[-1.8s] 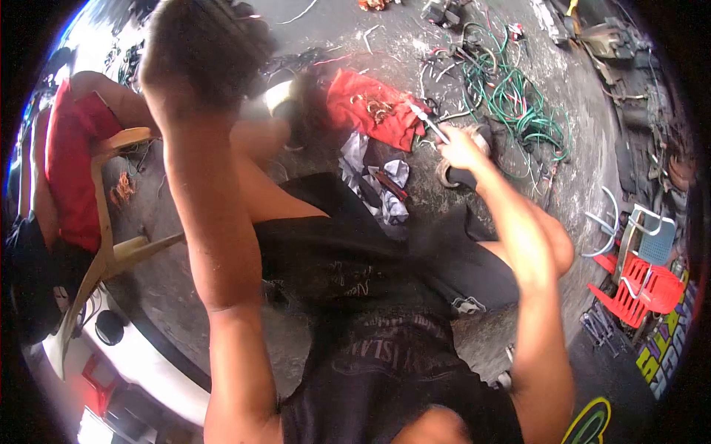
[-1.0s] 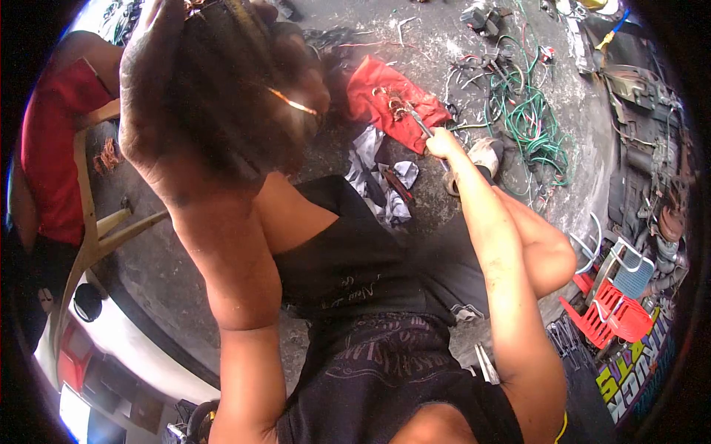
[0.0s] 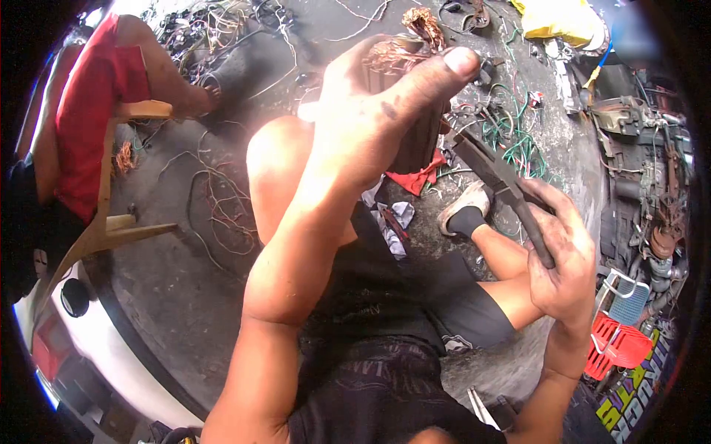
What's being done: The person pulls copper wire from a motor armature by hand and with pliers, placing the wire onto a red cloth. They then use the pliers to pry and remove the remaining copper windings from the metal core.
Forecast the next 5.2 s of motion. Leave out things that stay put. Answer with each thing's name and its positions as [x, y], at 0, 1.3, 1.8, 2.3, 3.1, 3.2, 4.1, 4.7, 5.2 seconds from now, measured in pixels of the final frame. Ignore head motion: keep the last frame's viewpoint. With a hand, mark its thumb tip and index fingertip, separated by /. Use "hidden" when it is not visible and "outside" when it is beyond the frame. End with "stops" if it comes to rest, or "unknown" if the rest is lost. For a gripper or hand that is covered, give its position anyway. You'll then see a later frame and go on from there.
motor armature with copper windings: [409, 111] [216, 74] [331, 115] [325, 110] [464, 167] [468, 169] [457, 162] [463, 162] [471, 151]
metal pliers: [505, 189] [567, 283] [431, 170] [418, 176] [492, 237] [499, 241] [509, 251] [507, 252] [505, 273]
left hand: [462, 58]/[439, 78] [174, 50]/[228, 18] [289, 46]/[348, 55] [260, 47]/[332, 50] [381, 30]/[521, 144] [394, 35]/[524, 146] [408, 29]/[552, 142] [407, 38]/[541, 84] [411, 33]/[516, 90]
right hand: [522, 234]/[524, 202] [559, 301]/[566, 281] [437, 185]/[434, 182] [420, 188]/[415, 178] [477, 276]/[481, 240] [481, 284]/[489, 245] [483, 299]/[491, 275] [481, 300]/[489, 281] [493, 346]/[491, 319]

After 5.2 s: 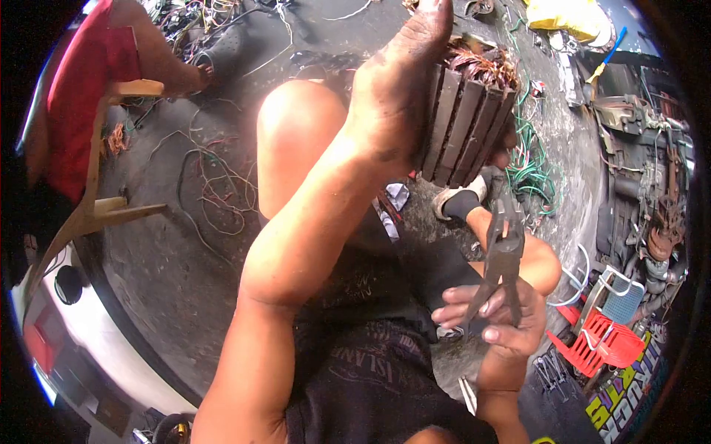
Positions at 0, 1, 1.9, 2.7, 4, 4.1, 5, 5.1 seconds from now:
motor armature with copper windings: [469, 115] [473, 139] [482, 152] [505, 141] [479, 144] [485, 147] [528, 162] [526, 161]
metal pliers: [503, 258] [521, 240] [531, 240] [555, 226] [543, 217] [541, 216] [568, 219] [568, 215]
left hand: outside/[519, 53] [455, 6]/[524, 84] [455, 17]/[523, 86] [575, 65]/[538, 104] [484, 92]/[472, 95] [511, 60]/[501, 100] [569, 113]/[531, 134] [563, 109]/[523, 126]
right hand: [489, 336]/[487, 307] [512, 325]/[518, 288] [518, 334]/[520, 290] [561, 282]/[565, 246] [570, 266]/[575, 245] [560, 263]/[570, 245] [608, 284]/[611, 246] [615, 285]/[617, 245]

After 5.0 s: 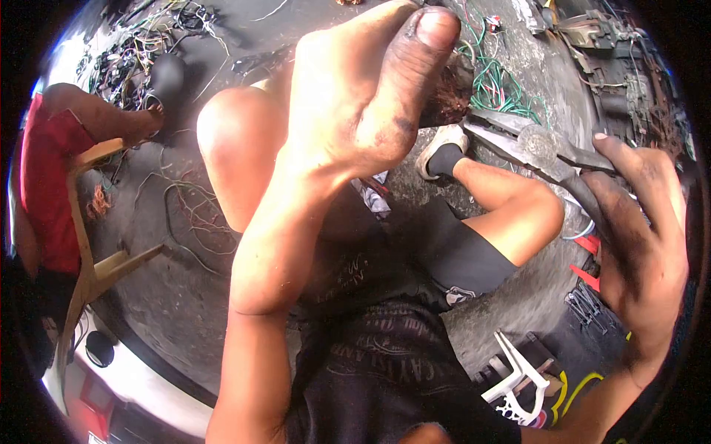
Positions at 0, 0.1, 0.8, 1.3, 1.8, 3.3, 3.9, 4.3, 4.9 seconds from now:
motor armature with copper windings: [447, 94] [448, 95] [451, 100] [412, 88] [426, 83] [394, 96] [408, 88] [418, 104] [410, 101]
metal pliers: [544, 152] [545, 146] [544, 132] [554, 147] [547, 129] [573, 106] [554, 83] [564, 99] [592, 135]
left hand: [465, 5]/[449, 59] [461, 7]/[438, 54] [460, 38]/[436, 47] outside/[433, 37] outside/[434, 29] outside/[423, 5] [396, 14]/[369, 19] [393, 12]/[388, 8] outside/[439, 24]
right hand: [614, 224]/[608, 174] [623, 223]/[616, 173] [622, 193]/[617, 161] [593, 208]/[599, 184] [617, 202]/[608, 161] [668, 166]/[638, 100] [657, 140]/[614, 68] [660, 151]/[625, 79] [662, 178]/[639, 108]

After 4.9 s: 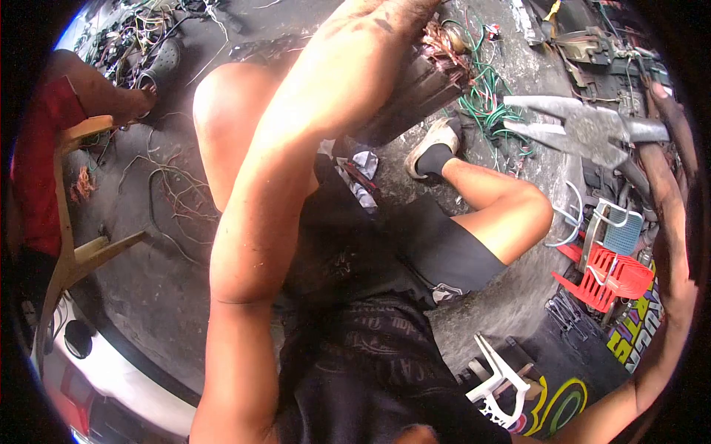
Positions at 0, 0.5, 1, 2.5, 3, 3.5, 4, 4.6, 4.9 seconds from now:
motor armature with copper windings: [422, 84] [426, 79] [422, 64] [486, 73] [486, 80] [484, 85] [453, 69] [446, 83] [452, 89]
metal pliers: [591, 131] [566, 98] [580, 96] [569, 152] [568, 127] [560, 133] [555, 139] [576, 123] [571, 105]
left hand: outside/[456, 16] outside/[430, 39] outside outside/[469, 37] [499, 9]/[473, 44] [488, 17]/[457, 47] outside/[452, 7] outside/[468, 33] outside/[478, 50]
right hand: [655, 173]/[635, 107] [656, 174]/[638, 107] [652, 191]/[643, 131] [615, 227]/[606, 179] [659, 232]/[640, 170] [658, 244]/[642, 180] [592, 197]/[593, 171] [622, 179]/[622, 133] [632, 185]/[623, 125]

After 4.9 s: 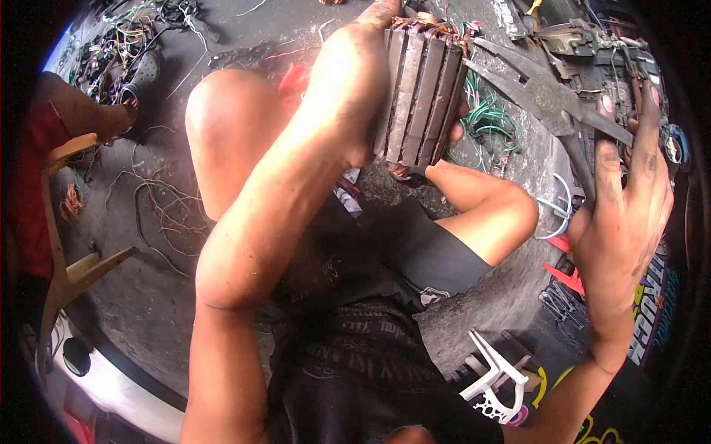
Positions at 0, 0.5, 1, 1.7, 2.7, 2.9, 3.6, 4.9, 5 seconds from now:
motor armature with copper windings: [422, 94] [419, 100] [398, 130] [418, 124] [409, 129] [408, 123] [415, 105] [360, 70] [370, 77]
metal pliers: [552, 102] [557, 104] [520, 171] [526, 167] [525, 169] [516, 149] [533, 148] [506, 145] [513, 148]
left hand: outside/[449, 51] outside/[420, 43] outside/[431, 73] outside/[453, 29] outside/[404, 41] outside/[430, 33] outside/[449, 14] outside outside
right hand: [620, 182]/[608, 122] [645, 166]/[631, 123] [573, 232]/[547, 188] [581, 237]/[570, 191] [564, 218]/[558, 208] [541, 199]/[538, 197] [589, 229]/[576, 177] [545, 192]/[550, 162] [552, 193]/[554, 166]

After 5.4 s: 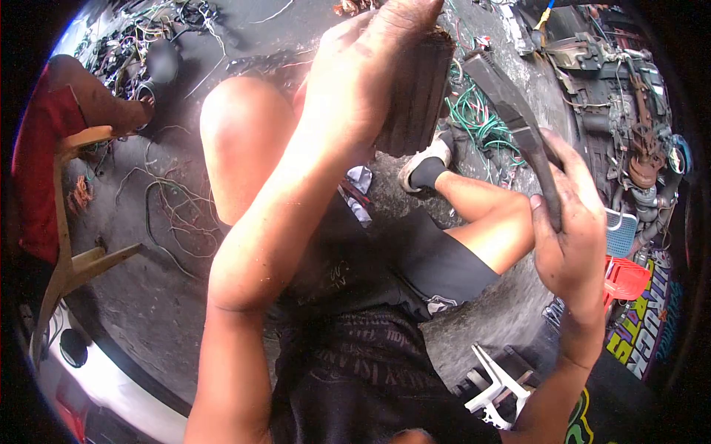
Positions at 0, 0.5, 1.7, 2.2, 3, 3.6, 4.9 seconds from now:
motor armature with copper windings: [417, 94] [417, 85] [410, 108] [419, 114] [410, 113] [423, 114] [432, 121]
metal pliers: [517, 120] [507, 114] [538, 130] [537, 130] [618, 96] [538, 143] [546, 144]
left hand: outside/[447, 40] outside/[423, 7] outside/[464, 68] [505, 42]/[460, 43] outside/[466, 53] outside/[459, 44] outside/[482, 71]
right hand: [549, 193]/[538, 148] [533, 191]/[518, 152] [617, 205]/[593, 150] [627, 212]/[599, 159] [625, 179]/[619, 142] [594, 219]/[582, 181] [599, 221]/[585, 178]

